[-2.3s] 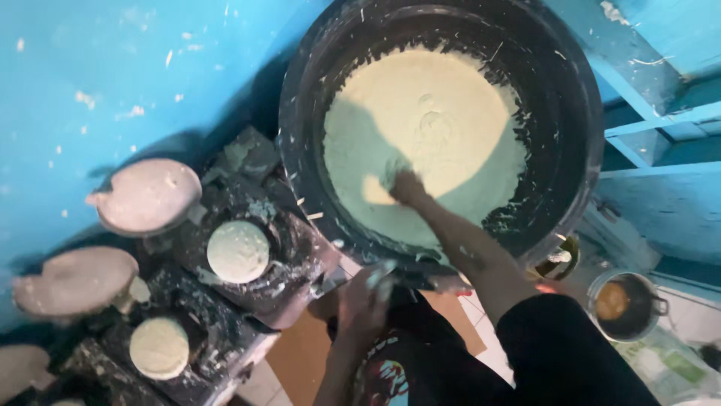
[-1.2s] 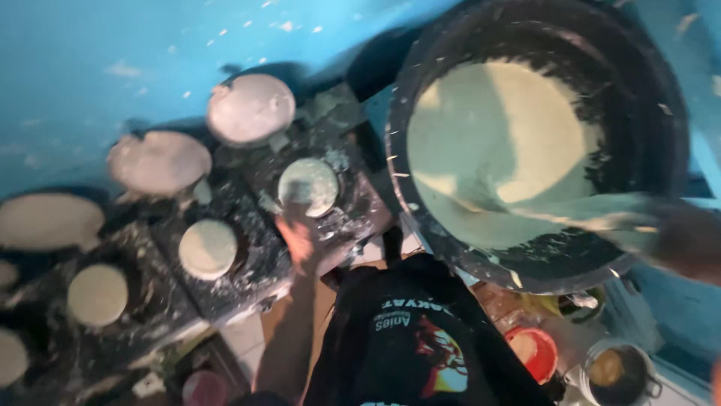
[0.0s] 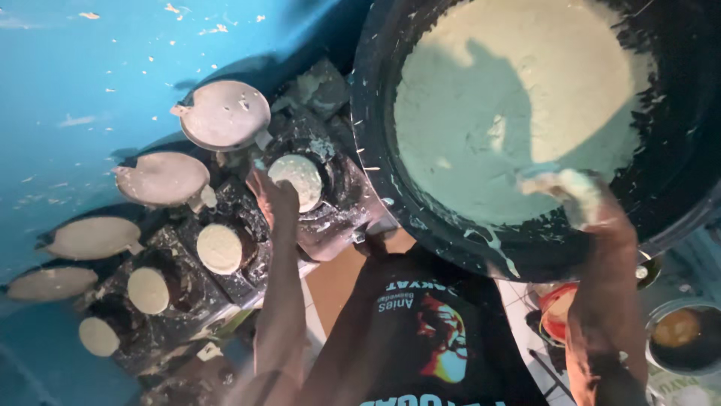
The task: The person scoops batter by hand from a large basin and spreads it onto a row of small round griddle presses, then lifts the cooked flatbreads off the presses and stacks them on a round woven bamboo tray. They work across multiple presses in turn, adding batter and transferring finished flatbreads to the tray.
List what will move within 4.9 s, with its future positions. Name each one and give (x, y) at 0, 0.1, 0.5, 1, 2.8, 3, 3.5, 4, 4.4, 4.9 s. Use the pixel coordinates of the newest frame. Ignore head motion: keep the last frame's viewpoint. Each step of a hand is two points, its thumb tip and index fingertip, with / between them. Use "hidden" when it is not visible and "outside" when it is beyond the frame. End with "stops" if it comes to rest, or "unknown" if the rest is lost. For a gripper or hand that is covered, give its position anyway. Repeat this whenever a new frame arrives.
thin round flatbread: (296, 182) (296, 182) (296, 185) (294, 185) (236, 201) (166, 224) (229, 239) (231, 240) (234, 238) (213, 250)
lump of sticky batter dough: (561, 189) (574, 185) (547, 187) (534, 185) (438, 168) (373, 179) (287, 179) (288, 157) (287, 165) (322, 115)
left hand: (290, 175)/(259, 152) (293, 174)/(267, 154) (282, 186)/(293, 164) (283, 197)/(266, 166) (220, 220)/(215, 212) (186, 239)/(177, 235) (245, 263)/(239, 257) (247, 278)/(229, 255) (227, 265)/(217, 229) (222, 286)/(191, 269)
right hand: (573, 171)/(544, 171) (606, 159)/(565, 162) (582, 165)/(540, 160) (564, 176)/(533, 166) (462, 154)/(425, 137) (385, 147)/(349, 155) (274, 198)/(261, 179) (280, 181)/(277, 154) (272, 177)/(273, 146) (306, 109)/(313, 90)

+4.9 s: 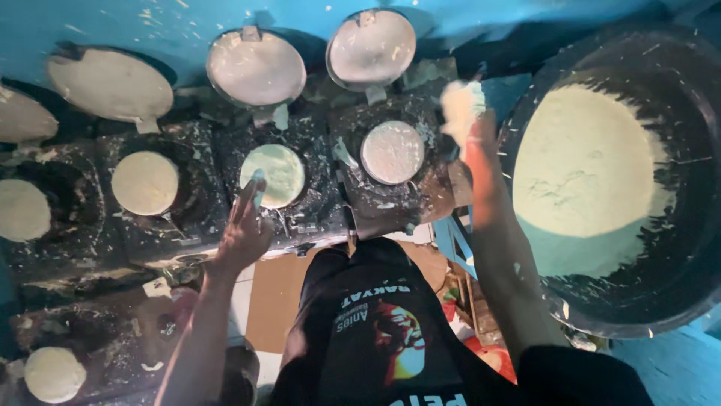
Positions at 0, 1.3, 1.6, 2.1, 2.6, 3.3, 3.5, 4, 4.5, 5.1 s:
thin round flatbread: (273, 176) (274, 161) (274, 161) (274, 161) (274, 161) (274, 161) (274, 161) (274, 161) (274, 161) (274, 170)
lump of sticky batter dough: (460, 109) (420, 245) (424, 247) (424, 249) (421, 248) (419, 247) (419, 247) (415, 259) (430, 312) (395, 260)
left hand: (263, 219)/(254, 185) (409, 233)/(406, 236) (430, 232)/(426, 231) (432, 233)/(426, 235) (421, 226)/(419, 228) (416, 226)/(418, 228) (415, 227)/(417, 228) (436, 239)/(432, 243) (295, 224)/(290, 196) (273, 191)/(267, 153)
right hand: (460, 96)/(457, 84) (438, 239)/(427, 232) (435, 236)/(427, 231) (437, 236)/(430, 233) (433, 236)/(427, 234) (430, 234)/(426, 230) (428, 233)/(424, 227) (418, 237)/(412, 227) (429, 300)/(417, 283) (412, 239)/(392, 229)

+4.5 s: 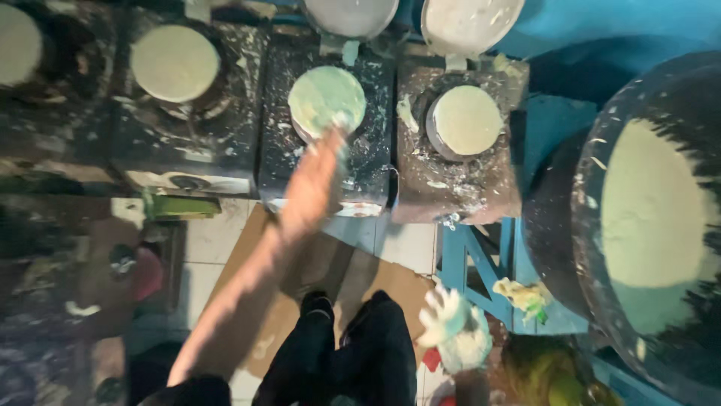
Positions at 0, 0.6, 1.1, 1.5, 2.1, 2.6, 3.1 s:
thin round flatbread: (327, 103) (326, 110) (322, 115) (251, 49) (185, 72) (188, 71) (178, 66)
lump of sticky batter dough: (457, 327) (440, 247) (433, 145) (367, 122) (341, 116) (307, 126) (357, 124)
left hand: (338, 168)/(345, 131) (317, 132)/(326, 86) (318, 172)/(339, 128) (222, 41)/(211, 6) (175, 108)/(175, 71) (189, 95)/(189, 49) (187, 112)/(179, 57)
right hand: (458, 312)/(446, 290) (466, 225)/(441, 212) (439, 129)/(418, 130) (356, 122)/(351, 115) (316, 131)/(321, 115) (290, 141)/(289, 122) (332, 132)/(337, 117)

